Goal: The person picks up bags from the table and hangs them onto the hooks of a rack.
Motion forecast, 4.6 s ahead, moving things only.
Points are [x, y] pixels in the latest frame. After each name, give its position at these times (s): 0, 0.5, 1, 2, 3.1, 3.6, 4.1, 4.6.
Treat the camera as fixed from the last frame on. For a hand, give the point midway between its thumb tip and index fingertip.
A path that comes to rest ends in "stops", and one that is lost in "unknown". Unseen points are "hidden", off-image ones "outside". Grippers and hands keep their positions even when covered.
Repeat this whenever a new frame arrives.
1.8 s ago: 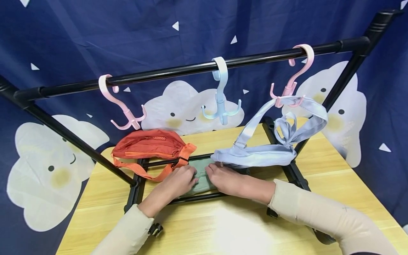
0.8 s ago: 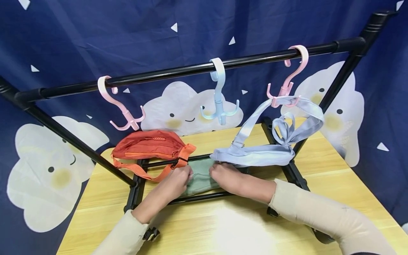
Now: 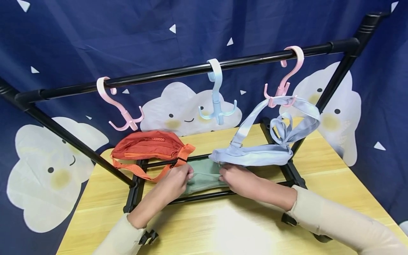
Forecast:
green corduroy bag: [205, 176] [206, 176] [207, 176] [209, 175] [217, 178] [215, 178] [216, 176] [216, 172]
left hand: [189, 175] [190, 173] [192, 171] [198, 164] [195, 153] [192, 144] [192, 130] [193, 117]
right hand: [221, 179] [224, 178] [224, 179] [228, 166] [233, 150] [233, 144] [236, 134] [238, 127]

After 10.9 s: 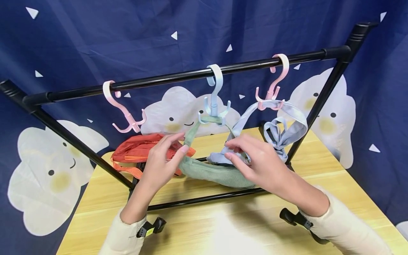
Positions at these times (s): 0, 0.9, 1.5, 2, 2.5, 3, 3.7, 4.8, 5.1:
left hand: [185, 141] [174, 151] [168, 159] [163, 163] [157, 168] [154, 175] [152, 181] stops
right hand: [224, 152] [200, 171] [184, 181] [178, 181] [172, 182] [168, 183] [163, 182] stops

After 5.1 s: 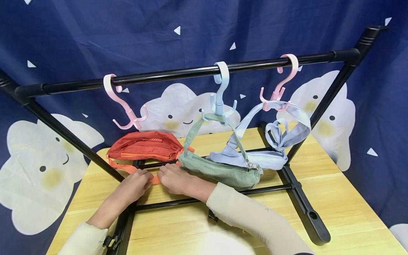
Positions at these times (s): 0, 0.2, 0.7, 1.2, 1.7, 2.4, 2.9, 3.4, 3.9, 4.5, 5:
orange-red waist bag: [145, 146] [145, 146] [146, 146] [146, 146] [146, 147] [147, 147] [147, 148] [147, 148] [148, 146] [147, 147] [144, 158]
left hand: [148, 183] [148, 183] [149, 185] [147, 186] [148, 183] [145, 180] [145, 175] [144, 173] [143, 169] [139, 163] [131, 158]
right hand: [162, 179] [161, 179] [161, 179] [163, 178] [164, 176] [166, 171] [158, 168] [157, 166] [156, 162] [150, 159] [146, 159]

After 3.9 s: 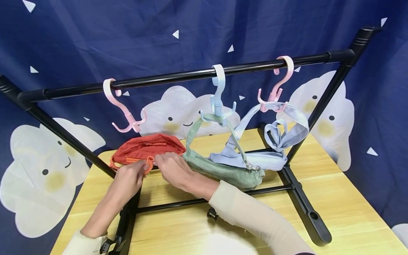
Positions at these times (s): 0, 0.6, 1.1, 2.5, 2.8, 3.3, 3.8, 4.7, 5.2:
orange-red waist bag: [148, 148] [147, 150] [144, 160] [142, 169] [141, 168] [140, 167] [137, 164] [135, 161] [135, 160]
left hand: [144, 171] [139, 165] [131, 160] [116, 150] [114, 147] [109, 143] [104, 139] [100, 134] [100, 129]
right hand: [156, 164] [151, 161] [146, 161] [143, 155] [141, 154] [140, 152] [139, 149] [137, 143] [135, 135]

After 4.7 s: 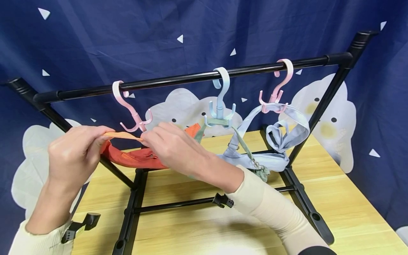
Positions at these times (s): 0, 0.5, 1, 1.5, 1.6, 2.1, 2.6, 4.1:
left hand: [109, 133] [108, 128] [106, 121] [105, 114] [106, 112] [109, 112] [112, 116] [116, 124]
right hand: [143, 142] [141, 134] [143, 126] [146, 118] [147, 116] [147, 118] [146, 123] [146, 129]

